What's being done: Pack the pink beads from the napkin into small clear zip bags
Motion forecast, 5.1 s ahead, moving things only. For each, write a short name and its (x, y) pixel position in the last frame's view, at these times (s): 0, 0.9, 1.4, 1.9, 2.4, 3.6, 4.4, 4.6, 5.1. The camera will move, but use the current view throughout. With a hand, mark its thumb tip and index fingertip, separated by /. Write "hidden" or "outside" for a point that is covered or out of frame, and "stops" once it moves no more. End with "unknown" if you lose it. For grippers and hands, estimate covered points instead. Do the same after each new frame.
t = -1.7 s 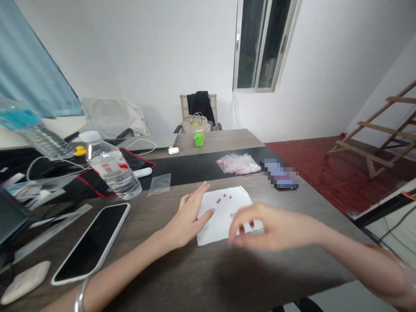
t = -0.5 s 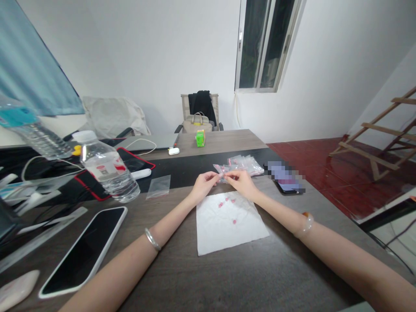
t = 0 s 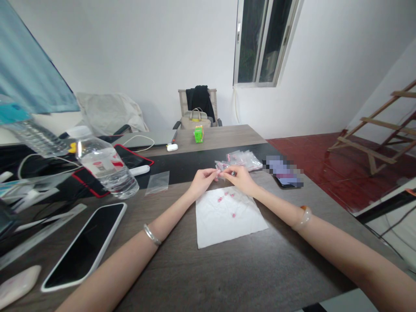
small clear zip bag: (221, 169) (220, 168) (220, 168) (221, 166) (219, 168) (216, 170) (212, 169) (214, 168) (217, 164)
left hand: (220, 172)/(222, 175) (220, 175)/(221, 173) (221, 175)/(221, 175) (220, 175)/(223, 176) (219, 177)/(220, 180) (219, 175)/(218, 182) (218, 173)/(215, 177) (216, 174)/(215, 175) (213, 172)/(217, 163)
right hand: (221, 174)/(221, 177) (224, 177)/(223, 180) (224, 175)/(222, 179) (223, 176)/(223, 179) (222, 178)/(224, 180) (224, 174)/(225, 177) (222, 175)/(223, 179) (224, 172)/(225, 178) (228, 159)/(226, 166)

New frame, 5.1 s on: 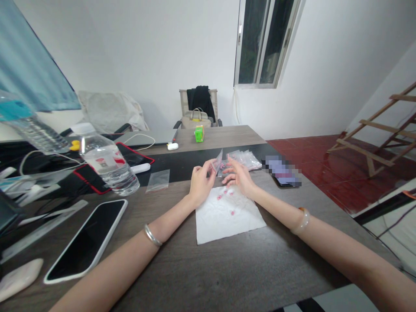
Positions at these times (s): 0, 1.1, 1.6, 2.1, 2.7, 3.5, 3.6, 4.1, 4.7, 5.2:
small clear zip bag: (217, 163) (243, 180) (239, 181) (237, 185) (236, 184) (232, 168) (223, 166) (179, 167) (171, 177) (170, 176)
left hand: (213, 171)/(217, 162) (248, 215)/(236, 185) (242, 216)/(230, 187) (240, 217)/(233, 186) (241, 218)/(233, 186) (220, 177)/(217, 171) (212, 172)/(207, 165) (183, 164)/(179, 158) (172, 170)/(170, 164) (179, 174)/(168, 167)
right hand: (228, 158)/(226, 165) (240, 170)/(241, 168) (229, 190)/(236, 167) (230, 194)/(236, 165) (232, 190)/(233, 168) (222, 175)/(228, 178) (213, 173)/(219, 176) (175, 172)/(179, 166) (175, 185)/(173, 177) (192, 181)/(189, 181)

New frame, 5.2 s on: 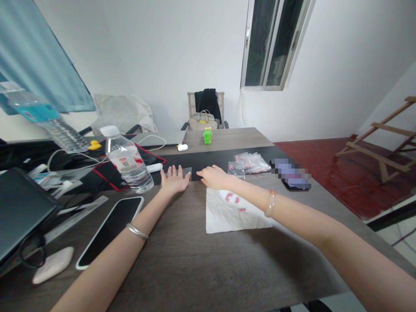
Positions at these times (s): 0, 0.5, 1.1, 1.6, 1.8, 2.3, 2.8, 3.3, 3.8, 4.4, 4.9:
small clear zip bag: (236, 169) (236, 167) (235, 168) (232, 172) (232, 172) (230, 171) (228, 171) (224, 169) (223, 165) (232, 163) (225, 174)
left hand: (189, 173)/(179, 167) (198, 161)/(192, 163) (229, 176)/(225, 177) (232, 179)/(226, 182) (230, 177)/(228, 180) (225, 171)/(227, 175) (224, 165)/(225, 171) (218, 161)/(218, 162) (215, 162)/(222, 162) (228, 166)/(230, 158) (226, 193)/(214, 174)
right hand: (203, 180)/(200, 181) (239, 175)/(237, 176) (234, 169)/(233, 172) (229, 175)/(228, 177) (229, 175)/(228, 177) (229, 170)/(227, 174) (225, 163)/(225, 170) (224, 165)/(227, 170) (227, 156)/(225, 163) (231, 151)/(227, 157) (223, 167)/(222, 168)

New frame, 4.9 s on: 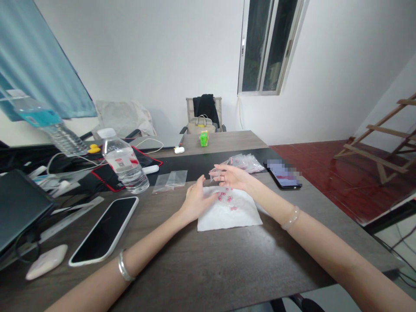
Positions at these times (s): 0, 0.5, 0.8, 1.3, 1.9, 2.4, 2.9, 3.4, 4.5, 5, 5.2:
small clear zip bag: (216, 174) (221, 176) (219, 179) (214, 184) (213, 187) (214, 185) (213, 184) (212, 184) (215, 180) (212, 173) (203, 169)
left hand: (218, 193)/(207, 174) (223, 200)/(215, 183) (223, 201)/(214, 180) (223, 202)/(217, 180) (222, 201)/(217, 187) (222, 199)/(216, 192) (223, 200)/(217, 192) (223, 198)/(218, 187) (220, 193)/(218, 186) (207, 181)/(206, 178) (197, 175)/(193, 173)
right hand: (214, 167)/(214, 169) (213, 183)/(218, 170) (213, 188)/(215, 167) (215, 199)/(209, 170) (212, 195)/(208, 177) (213, 193)/(210, 174) (213, 191)/(207, 171) (216, 193)/(206, 170) (211, 180)/(208, 167) (212, 162)/(218, 157) (211, 169)/(217, 158)

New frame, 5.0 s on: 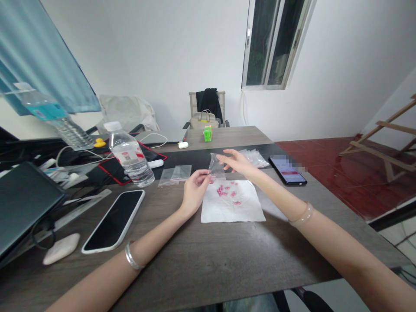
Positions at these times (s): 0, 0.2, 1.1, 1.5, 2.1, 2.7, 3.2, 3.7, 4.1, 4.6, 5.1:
small clear zip bag: (216, 167) (208, 163) (191, 168) stops
small clear zip bag: hidden hidden (239, 158) (239, 158) (240, 158) (238, 165) (234, 168) (233, 170) (239, 162) stops
left hand: (212, 176)/(211, 173) (201, 170)/(197, 168) (186, 178)/(192, 177) (189, 181)/(193, 182) (193, 179)/(194, 180) (222, 199)/(217, 181) (224, 202)/(218, 183) (230, 176)/(233, 173) (234, 169)/(236, 174) (235, 173)/(239, 170) (237, 172)/(237, 169)
right hand: (216, 157)/(223, 152) (216, 163)/(221, 152) (202, 186)/(188, 187) (206, 177)/(194, 178) (243, 163)/(244, 167) (244, 171)/(241, 174) (243, 175)/(238, 175) (239, 174)/(235, 174) (241, 166)/(244, 170) (240, 170)/(236, 172) (239, 167)/(237, 174)

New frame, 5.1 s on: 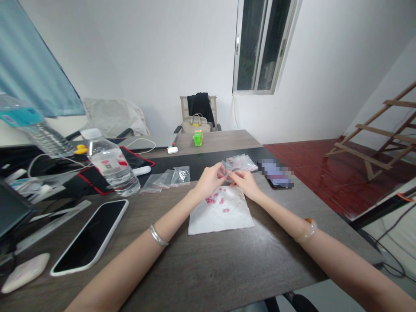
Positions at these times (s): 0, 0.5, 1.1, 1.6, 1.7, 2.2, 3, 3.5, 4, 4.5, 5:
left hand: (225, 178)/(226, 175) (228, 180)/(227, 181) (226, 174)/(228, 178) (228, 174)/(229, 177) (227, 172)/(228, 176) (225, 171)/(226, 176) (227, 177)/(228, 174) (221, 172)/(224, 166) (219, 170)/(223, 168) (228, 170)/(231, 165) (229, 173)/(231, 166)
right hand: (227, 172)/(226, 179) (228, 175)/(228, 180) (226, 173)/(228, 178) (228, 170)/(231, 178) (228, 170)/(230, 177) (228, 173)/(229, 176) (230, 176)/(229, 180) (230, 177)/(228, 181) (231, 173)/(229, 180) (239, 158)/(233, 167) (235, 164)/(235, 167)

